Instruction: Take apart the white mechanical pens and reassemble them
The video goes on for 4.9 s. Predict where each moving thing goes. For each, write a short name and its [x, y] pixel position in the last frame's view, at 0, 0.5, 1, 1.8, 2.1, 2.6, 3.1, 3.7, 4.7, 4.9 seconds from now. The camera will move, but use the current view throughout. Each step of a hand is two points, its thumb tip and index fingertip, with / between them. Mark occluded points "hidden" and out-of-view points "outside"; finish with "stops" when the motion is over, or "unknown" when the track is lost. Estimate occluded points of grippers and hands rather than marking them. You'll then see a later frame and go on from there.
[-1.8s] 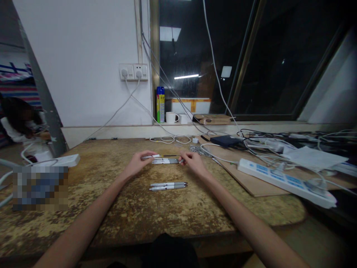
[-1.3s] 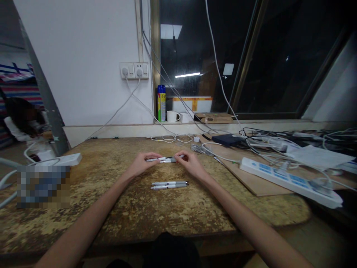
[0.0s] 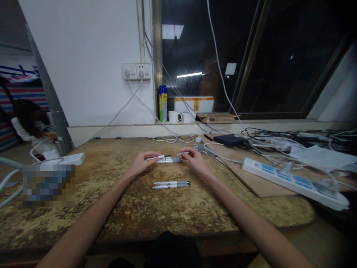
white pen with grey grip: [156, 157] [157, 157] [156, 157] [159, 158] [166, 159] [165, 161] [166, 160] [167, 161] [164, 158] [161, 157]
left hand: [161, 158]/[162, 157] [161, 158]/[163, 157] [161, 158]/[162, 157] [162, 159]/[164, 158] [164, 161]/[166, 159] [166, 163]/[168, 161] [166, 162]/[168, 160] [167, 162]/[168, 161] [166, 159]/[165, 158] [162, 153]/[164, 156]
right hand: [181, 153]/[181, 152] [181, 153]/[181, 151] [181, 153]/[181, 151] [179, 155]/[178, 154] [175, 159]/[173, 157] [175, 157]/[173, 159] [177, 156]/[173, 158] [177, 155]/[174, 158] [173, 158]/[169, 159] [169, 158]/[167, 156]

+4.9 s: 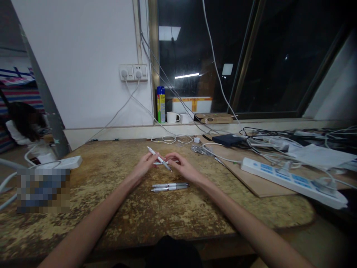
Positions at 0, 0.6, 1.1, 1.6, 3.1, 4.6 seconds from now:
white pen with grey grip: [160, 159] [167, 149] [180, 156] [182, 153] [176, 155] [168, 179]
left hand: [160, 155]/[162, 158] [152, 149]/[157, 153] [152, 153]/[156, 155] [153, 154]/[158, 157] [156, 154]/[160, 155] [161, 181]/[163, 181]
right hand: [168, 160]/[166, 158] [170, 138]/[166, 142] [188, 137]/[189, 147] [191, 137]/[190, 143] [175, 146]/[175, 147] unknown

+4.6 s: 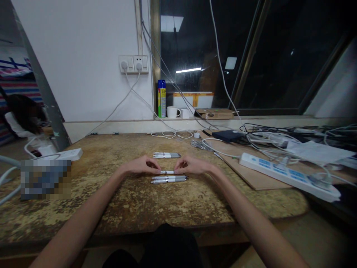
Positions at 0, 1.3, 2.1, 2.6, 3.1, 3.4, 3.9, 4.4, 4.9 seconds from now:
white pen with grey grip: [166, 156] [167, 156] [167, 156] [166, 156] [167, 155] [167, 154] [167, 153] [167, 154] [160, 152]
left hand: [160, 173]/[162, 174] [155, 159]/[158, 158] [162, 157]/[164, 156] [162, 155]/[161, 161] [163, 155]/[164, 158] [163, 155]/[164, 157] [163, 154]/[163, 160] [162, 153]/[159, 162] [161, 152]/[163, 153]

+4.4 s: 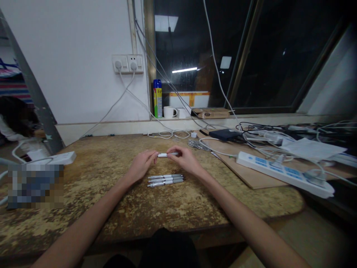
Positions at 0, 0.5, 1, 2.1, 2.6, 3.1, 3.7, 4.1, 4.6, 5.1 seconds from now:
white pen with grey grip: [163, 155] [156, 153] [153, 151] [147, 151] [147, 150] [147, 150] [149, 150] stops
thin dark pen refill: hidden [166, 150] [164, 149] [171, 144] [171, 144] [171, 144] [169, 145] [170, 146] [170, 146] [167, 148]
left hand: [158, 154]/[156, 164] [157, 153]/[159, 154] [155, 152]/[156, 151] [150, 150]/[151, 149] [150, 151]/[152, 150] [150, 151]/[152, 150] [152, 151]/[153, 150] stops
right hand: [168, 155]/[167, 155] [171, 151]/[169, 149] [177, 146]/[175, 145] [179, 144]/[178, 146] [179, 145]/[178, 144] [178, 145]/[177, 144] [182, 141]/[180, 149] [182, 141]/[181, 151] [182, 141]/[181, 152] [176, 146]/[175, 151]

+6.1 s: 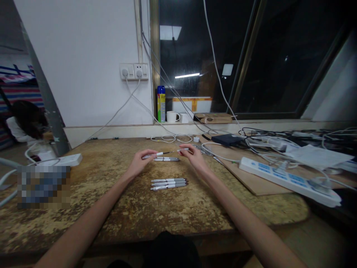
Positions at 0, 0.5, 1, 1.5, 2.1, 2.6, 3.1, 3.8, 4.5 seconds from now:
white pen with grey grip: [155, 155] [157, 157] [164, 157] [165, 159] [163, 159] [165, 160] [164, 160] [159, 162] [181, 152]
left hand: [158, 155]/[159, 155] [159, 156]/[160, 156] [161, 158]/[162, 157] [161, 159]/[164, 159] [162, 160]/[164, 160] [163, 161]/[165, 160] [162, 161]/[164, 160] [162, 154]/[162, 163] [154, 153]/[160, 159]
right hand: [181, 149]/[180, 147] [176, 153]/[176, 151] [172, 157]/[170, 154] [172, 154]/[169, 157] [171, 157]/[168, 157] [173, 155]/[169, 158] [171, 157]/[168, 159] [162, 151]/[159, 152] [189, 134]/[186, 141]

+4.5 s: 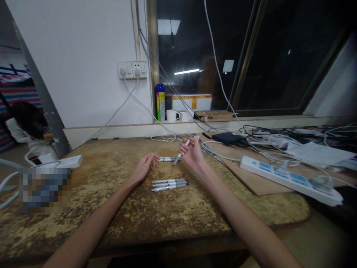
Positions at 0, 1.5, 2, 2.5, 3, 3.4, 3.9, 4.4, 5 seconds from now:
white pen with grey grip: [181, 153] [183, 150] [180, 150] [165, 160] [168, 162] [169, 178] stops
left hand: [154, 154]/[160, 159] [154, 155]/[160, 161] [155, 154]/[160, 157] [160, 158]/[160, 159] [159, 159]/[159, 162] [157, 177]/[158, 179] [157, 176]/[158, 178] [158, 162]/[161, 163] [166, 162]/[165, 161]
right hand: [190, 135]/[186, 142] [190, 135]/[185, 138] [180, 142]/[180, 143] [166, 159]/[164, 159] [183, 161]/[181, 163] [182, 176]/[181, 178] [181, 174]/[180, 177] [186, 162]/[190, 165] [195, 154]/[190, 149]

